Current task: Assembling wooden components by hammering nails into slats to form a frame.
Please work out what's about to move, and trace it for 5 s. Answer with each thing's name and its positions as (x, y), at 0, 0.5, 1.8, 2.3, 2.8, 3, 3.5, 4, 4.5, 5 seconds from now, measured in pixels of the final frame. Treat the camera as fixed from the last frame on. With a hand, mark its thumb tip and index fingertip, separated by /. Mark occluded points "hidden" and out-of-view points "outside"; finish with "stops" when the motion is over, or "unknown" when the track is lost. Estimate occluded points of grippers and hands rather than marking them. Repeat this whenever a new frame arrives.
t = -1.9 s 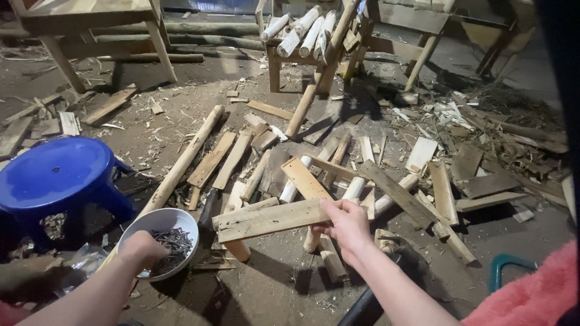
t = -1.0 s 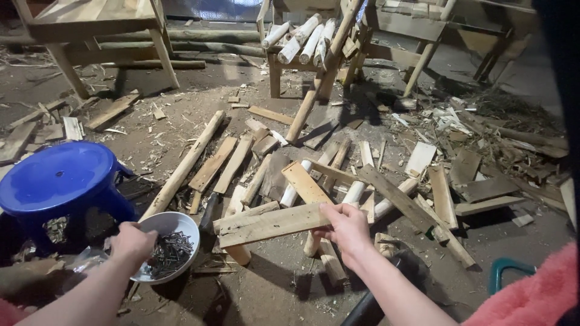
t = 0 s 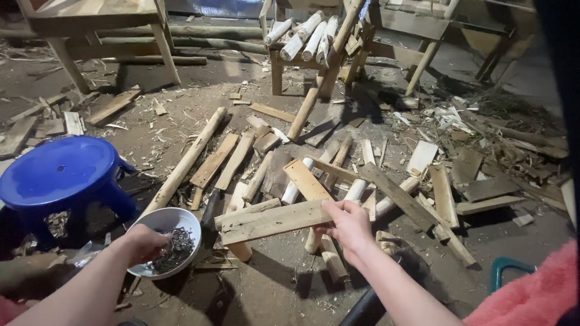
flat wooden slat with attached leg: (276, 221) (275, 221) (274, 221) (273, 223) (275, 222) (275, 222) (274, 222) (281, 220) (280, 221) (259, 226)
small metal nail: hidden (164, 238) hidden hidden hidden hidden hidden hidden hidden (312, 198)
left hand: (170, 240)/(163, 245) (158, 235)/(165, 230) (315, 211)/(317, 205) (314, 210)/(320, 207) (317, 211)/(321, 206) (318, 211)/(321, 206) (318, 210)/(323, 204) (317, 188)/(313, 183) (302, 174)/(306, 173) (310, 192)/(310, 186)

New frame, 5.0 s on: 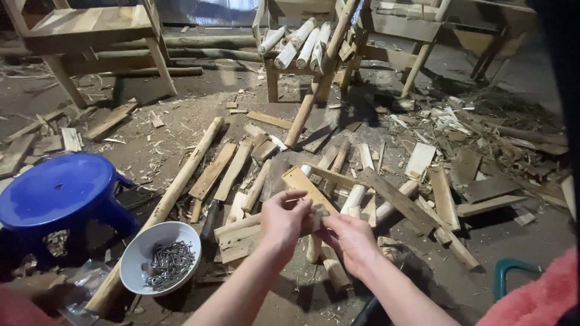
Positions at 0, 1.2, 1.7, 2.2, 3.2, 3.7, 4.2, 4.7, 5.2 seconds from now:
black-handled claw hammer: (367, 313) (367, 313) (367, 313) (367, 313) (367, 313) (367, 313) (376, 299) (388, 277) (386, 204)
small metal nail: (310, 207) (321, 210) (322, 208) (323, 210) (325, 210) stops
left hand: (307, 202)/(307, 195) (320, 208)/(319, 206) (319, 207)/(320, 206) (320, 210)/(321, 207) (322, 211)/(323, 204) (324, 214)/(325, 206) (324, 213)/(326, 204) stops
right hand: (327, 221)/(322, 220) (329, 220)/(322, 216) (328, 220)/(323, 216) (329, 221)/(323, 216) (331, 218)/(323, 215) (393, 264)/(417, 278) unknown

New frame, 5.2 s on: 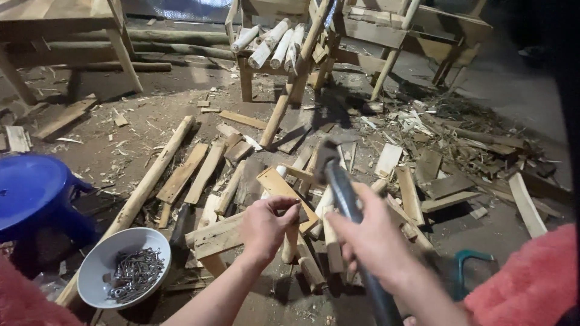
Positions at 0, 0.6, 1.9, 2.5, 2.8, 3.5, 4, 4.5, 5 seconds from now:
black-handled claw hammer: (348, 206) (322, 218) (322, 224) (327, 217) (329, 213) (322, 218) (317, 220) (319, 215) (323, 198)
left hand: (297, 208)/(298, 204) (299, 211)/(299, 206) (295, 211)/(293, 205) (295, 210)/(291, 208) (294, 211)/(291, 213) (300, 213)/(289, 205) (298, 225)/(285, 203) stops
right hand: (330, 217)/(335, 190) (323, 238)/(325, 180) (320, 241)/(325, 179) (320, 239)/(325, 179) (319, 235)/(326, 172) (319, 239)/(325, 181) (317, 236)/(322, 175) (318, 232)/(317, 169) (318, 218)/(325, 155)

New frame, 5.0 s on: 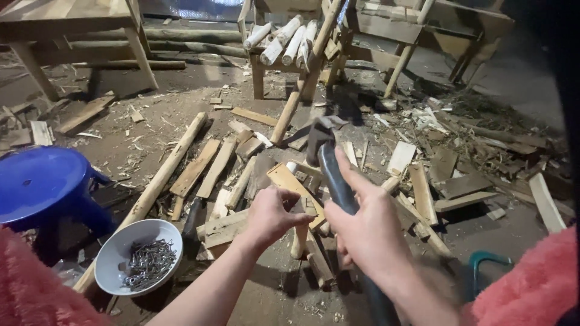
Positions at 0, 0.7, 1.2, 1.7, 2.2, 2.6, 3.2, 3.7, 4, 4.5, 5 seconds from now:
flat wooden slat with attached leg: (246, 226) (255, 217) (260, 219) (261, 220) (262, 220) (258, 221) (261, 220) stops
black-handled claw hammer: (340, 190) (329, 202) (329, 187) (330, 195) (323, 223) (324, 230) (323, 203) (333, 187) (333, 221) (321, 208) (321, 208)
left hand: (310, 222)/(298, 198) (296, 225)/(297, 195) (298, 231)/(300, 200) (300, 232)/(297, 201) (298, 228)/(292, 198) (294, 227)/(291, 198) (297, 232)/(297, 201) (298, 232)/(296, 201) (298, 229)/(292, 201) (299, 232)/(295, 202) (303, 233)/(296, 204)
right hand: (331, 212)/(339, 151) (330, 224)/(332, 162) (327, 210)/(329, 145) (330, 220)/(334, 156) (328, 238)/(325, 174) (332, 238)/(329, 176) (326, 218)/(320, 159) (331, 206)/(332, 142) (334, 238)/(325, 182) (327, 227)/(315, 169) (328, 225)/(318, 167)

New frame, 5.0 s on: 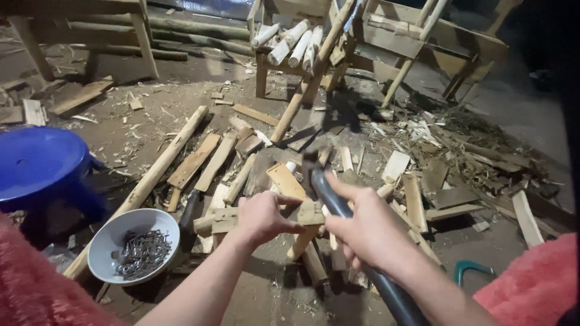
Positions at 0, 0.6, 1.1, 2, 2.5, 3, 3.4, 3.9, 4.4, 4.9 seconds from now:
flat wooden slat with attached leg: (266, 217) (264, 213) (262, 216) (260, 220) (258, 216) (243, 211) (250, 215) (255, 221) (257, 223) (257, 227)
black-handled claw hammer: (338, 207) (365, 178) (354, 215) (358, 233) (357, 239) (354, 287) (334, 303) stops
left hand: (306, 233)/(300, 205) (296, 225)/(293, 200) (300, 227)/(287, 199) (309, 222)/(300, 190) (295, 227)/(292, 191) (287, 194)/(277, 196) (283, 209)/(278, 198) (290, 218)/(285, 211) (292, 222)/(285, 207) (290, 214)/(283, 213)
right hand: (337, 226)/(330, 170) (350, 198)/(356, 131) (338, 228)/(339, 221) (342, 244)/(343, 241) (347, 253)/(347, 249) (351, 280)/(365, 275) (329, 245)/(346, 238) (301, 209)/(295, 219) (301, 207)/(300, 219) (301, 214)/(305, 228)

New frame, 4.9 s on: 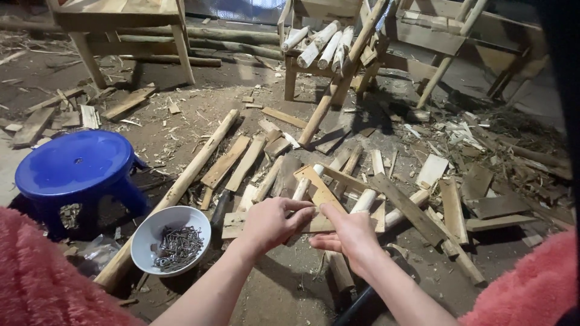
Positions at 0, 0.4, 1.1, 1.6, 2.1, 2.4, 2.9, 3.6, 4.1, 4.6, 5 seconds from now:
flat wooden slat with attached leg: (281, 224) (282, 225) (281, 223) (280, 223) (256, 210) (248, 209) (239, 205) (250, 212) (277, 221) (280, 220) (284, 216)
short round wooden leg: (293, 237) (293, 237) (293, 237) (293, 237) (293, 237) (293, 237) (256, 209) (295, 222) (314, 241) (329, 239) (335, 237)
left hand: (313, 211)/(307, 211) (312, 212)/(306, 212) (315, 213)/(309, 214) (311, 211)/(305, 211) (276, 193)/(279, 188) (265, 190)/(270, 185) (254, 185)/(258, 182) (273, 193)/(274, 194) (306, 211)/(304, 209) (309, 207)/(309, 206) (312, 203)/(311, 201)
right hand: (324, 212)/(328, 226) (325, 214)/(323, 225) (324, 207)/(317, 216) (321, 208)/(313, 215) (307, 217)/(313, 220) (281, 229)/(285, 220) (278, 202)/(283, 192) (298, 227)/(295, 213) (320, 237)/(313, 222) (332, 239)/(324, 222) (331, 238)/(327, 220)

